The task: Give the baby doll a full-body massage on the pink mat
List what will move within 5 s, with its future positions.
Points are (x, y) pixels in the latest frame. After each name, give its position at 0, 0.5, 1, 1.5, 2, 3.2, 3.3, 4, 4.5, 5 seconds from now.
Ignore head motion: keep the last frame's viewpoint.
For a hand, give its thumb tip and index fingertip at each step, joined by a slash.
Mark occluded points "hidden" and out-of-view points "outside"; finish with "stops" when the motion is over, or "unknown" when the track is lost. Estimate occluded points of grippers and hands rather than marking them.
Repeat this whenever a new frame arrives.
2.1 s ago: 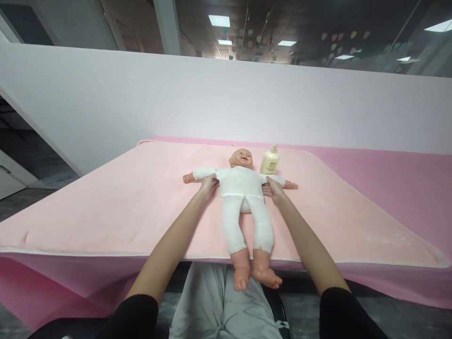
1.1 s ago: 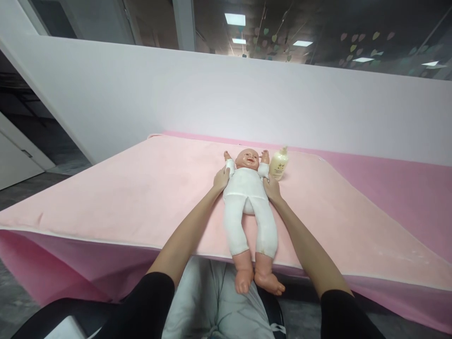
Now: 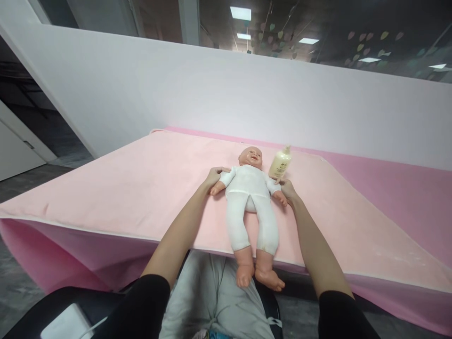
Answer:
right hand: (272, 185)/(277, 186) (269, 178)/(270, 177) (266, 176)/(268, 176) (271, 183)/(273, 182) (273, 180)/(274, 174) (269, 186)/(269, 180) (269, 186)/(270, 184) (272, 180)/(270, 170) (268, 175)/(267, 177) (268, 175)/(266, 177)

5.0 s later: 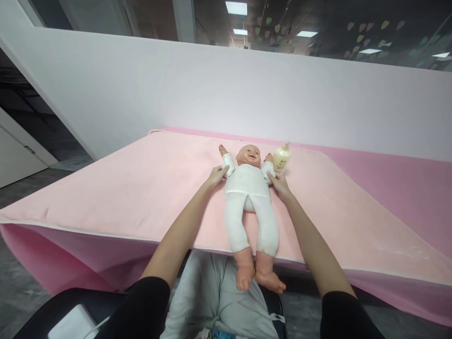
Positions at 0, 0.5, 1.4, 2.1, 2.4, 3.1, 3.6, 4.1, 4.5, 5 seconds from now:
left hand: (231, 166)/(229, 171) (231, 165)/(229, 171) (231, 166)/(229, 171) (226, 176)/(225, 175) unknown
right hand: (267, 173)/(265, 175) (267, 173)/(266, 175) (267, 172)/(266, 176) (270, 180)/(270, 177) (271, 179)/(268, 172) (266, 173)/(266, 174) (269, 182)/(268, 176) (267, 176)/(266, 175) stops

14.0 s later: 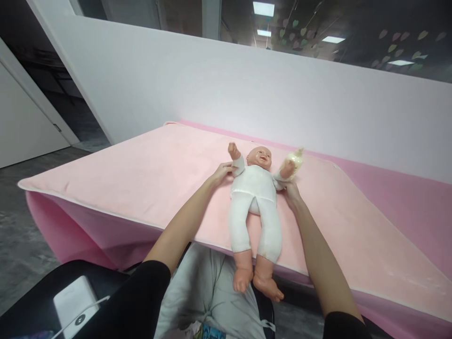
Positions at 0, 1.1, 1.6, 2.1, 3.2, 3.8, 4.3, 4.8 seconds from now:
left hand: (239, 169)/(239, 169) (241, 166)/(238, 171) (242, 166)/(239, 171) (241, 172)/(240, 168) (215, 158)/(206, 155) (239, 213)/(240, 202) (233, 231)/(243, 224) (246, 244)/(259, 241)
right hand: (277, 181)/(276, 176) (276, 179)/(276, 177) (274, 178)/(275, 174) (277, 181)/(277, 175) (294, 179)/(294, 175) (298, 179)/(297, 179) (299, 180)/(300, 181) (297, 178)/(297, 177)

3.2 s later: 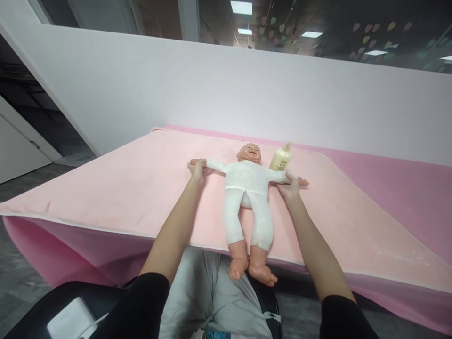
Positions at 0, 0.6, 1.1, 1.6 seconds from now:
left hand: (206, 161)/(196, 159) (233, 213)/(234, 202) (228, 231)/(237, 223) (242, 243)/(254, 238)

